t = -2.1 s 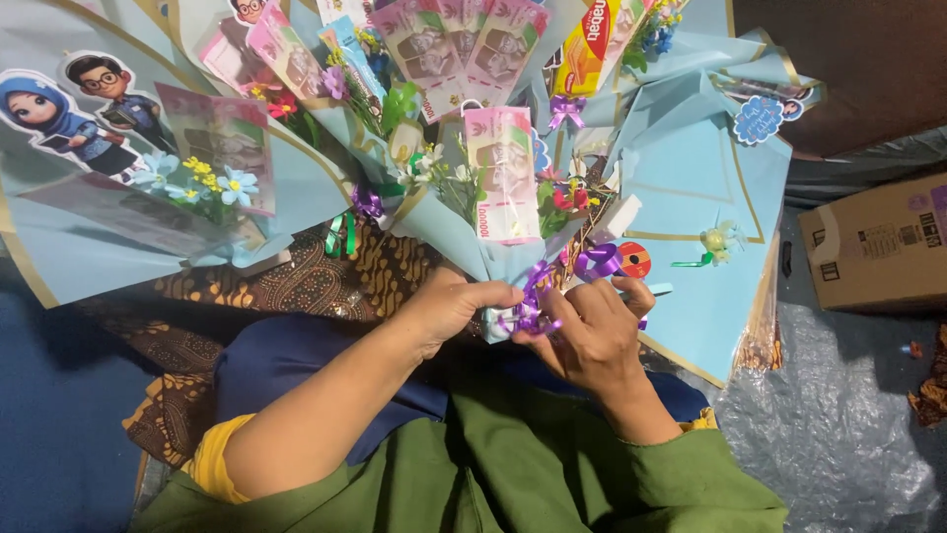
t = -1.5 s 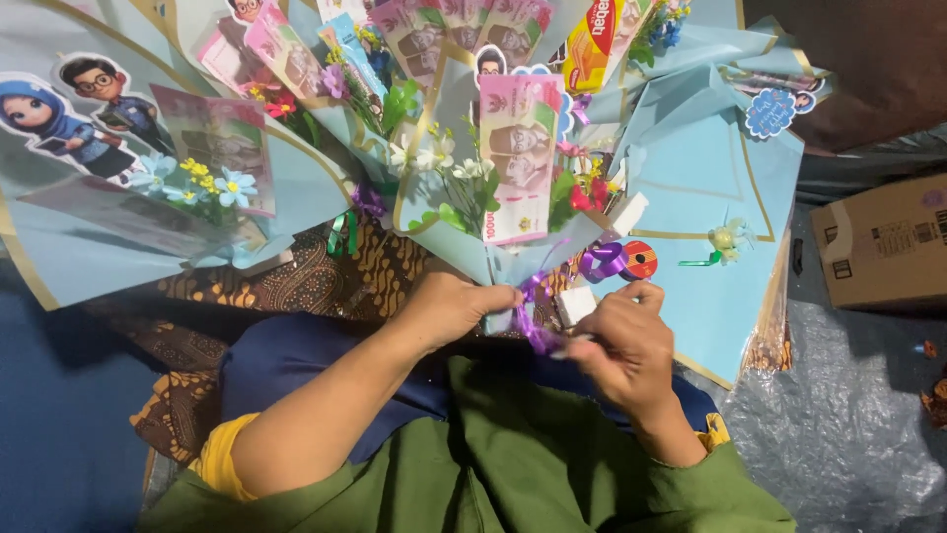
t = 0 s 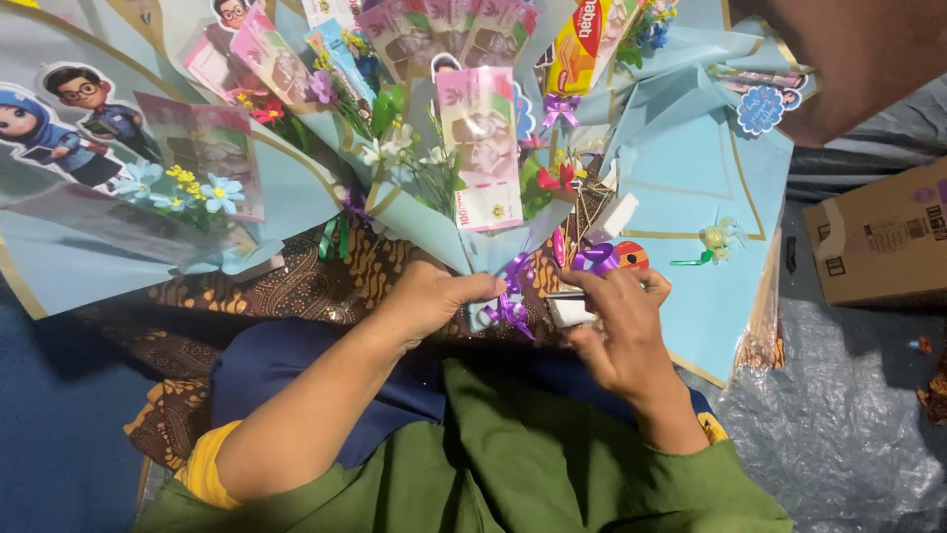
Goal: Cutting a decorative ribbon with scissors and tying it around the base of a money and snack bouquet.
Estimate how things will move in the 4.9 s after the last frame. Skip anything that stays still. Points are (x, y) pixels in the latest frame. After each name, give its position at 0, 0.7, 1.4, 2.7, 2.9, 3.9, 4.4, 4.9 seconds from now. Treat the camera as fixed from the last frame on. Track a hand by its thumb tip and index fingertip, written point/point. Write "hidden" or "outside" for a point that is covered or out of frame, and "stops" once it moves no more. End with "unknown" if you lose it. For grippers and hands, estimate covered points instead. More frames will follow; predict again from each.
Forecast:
small blue-wrapped bouquet with one banknote and flowers: (481, 185) (503, 191) (471, 174) (515, 166) (537, 172) (519, 173) (556, 170) (531, 176)
purple ribbon bow: (511, 299) (523, 303) (525, 280) (508, 294) (508, 293) (507, 282) (527, 277) (517, 286)
scissors with light blue handles: (580, 296) hidden hidden (605, 294) stops
left hand: (510, 290)/(491, 295) (517, 306)/(492, 308) (507, 290)/(481, 253) (498, 273)/(492, 285) (486, 278)/(501, 260) (500, 271)/(502, 267) (507, 275)/(512, 259) (507, 274)/(506, 274)
right hand: (564, 334)/(562, 268) (506, 329)/(548, 327) (569, 262)/(567, 260) (515, 307)/(524, 285) (504, 299)/(520, 290) (510, 286)/(521, 277) (512, 284)/(533, 280) (497, 291)/(515, 294)

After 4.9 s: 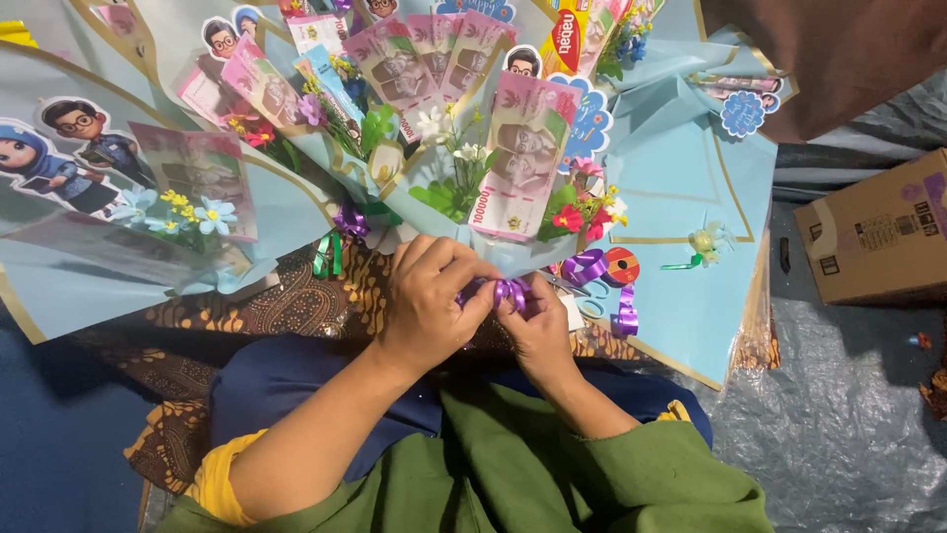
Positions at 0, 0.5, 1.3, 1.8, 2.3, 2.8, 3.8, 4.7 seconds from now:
small blue-wrapped bouquet with one banknote and flowers: (515, 184) (511, 186) (530, 179) (513, 181) (452, 144) (444, 147) (442, 150) (489, 173)
purple ribbon bow: (506, 292) (500, 289) (505, 278) (499, 291) (485, 260) (483, 262) (472, 273) (492, 287)
scissors with light blue handles: (589, 298) (589, 298) (589, 298) (589, 298) hidden hidden (534, 315) (521, 309)
left hand: (494, 279)/(493, 280) (486, 279)/(484, 282) (422, 238)/(428, 217) (514, 296)/(480, 254) (480, 279)/(469, 244) (471, 292)/(454, 254) (487, 261)/(465, 224) (494, 288)/(483, 250)
right hand: (488, 297)/(506, 300) (486, 300)/(503, 299) (503, 284)/(516, 282) (486, 306)/(496, 294) (537, 264)/(542, 260) (547, 255)/(547, 251) (541, 284)/(542, 270) (520, 318)/(517, 255)

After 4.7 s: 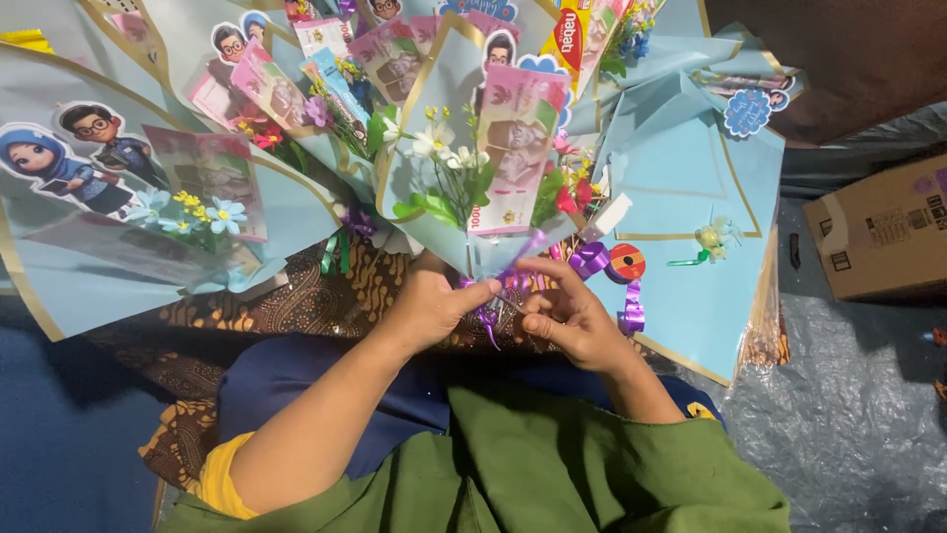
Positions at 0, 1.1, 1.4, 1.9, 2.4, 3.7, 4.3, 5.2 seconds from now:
small blue-wrapped bouquet with one banknote and flowers: (494, 175) (503, 179) (480, 168) (480, 178) (491, 187) (481, 174) (495, 185) (462, 176)
purple ribbon bow: (497, 289) (495, 307) (506, 292) (516, 294) (529, 300) (506, 301) (517, 298) (493, 299)
scissors with light blue handles: (527, 311) (535, 303) (536, 308) (534, 308) (541, 313) (568, 305) (541, 305) (594, 312)
left hand: (500, 290)/(488, 252) (517, 301)/(503, 265) (501, 300)/(496, 269) (510, 292)/(506, 259) (503, 300)/(510, 295) (499, 287)/(490, 314) (511, 314)/(504, 285) (511, 276)/(502, 267)
right hand: (526, 319)/(523, 257) (526, 303)/(517, 279) (534, 322)/(540, 272) (529, 324)/(541, 270) (530, 319)/(545, 277) (558, 313)/(552, 275) (535, 315)/(531, 266) (583, 326)/(576, 308)

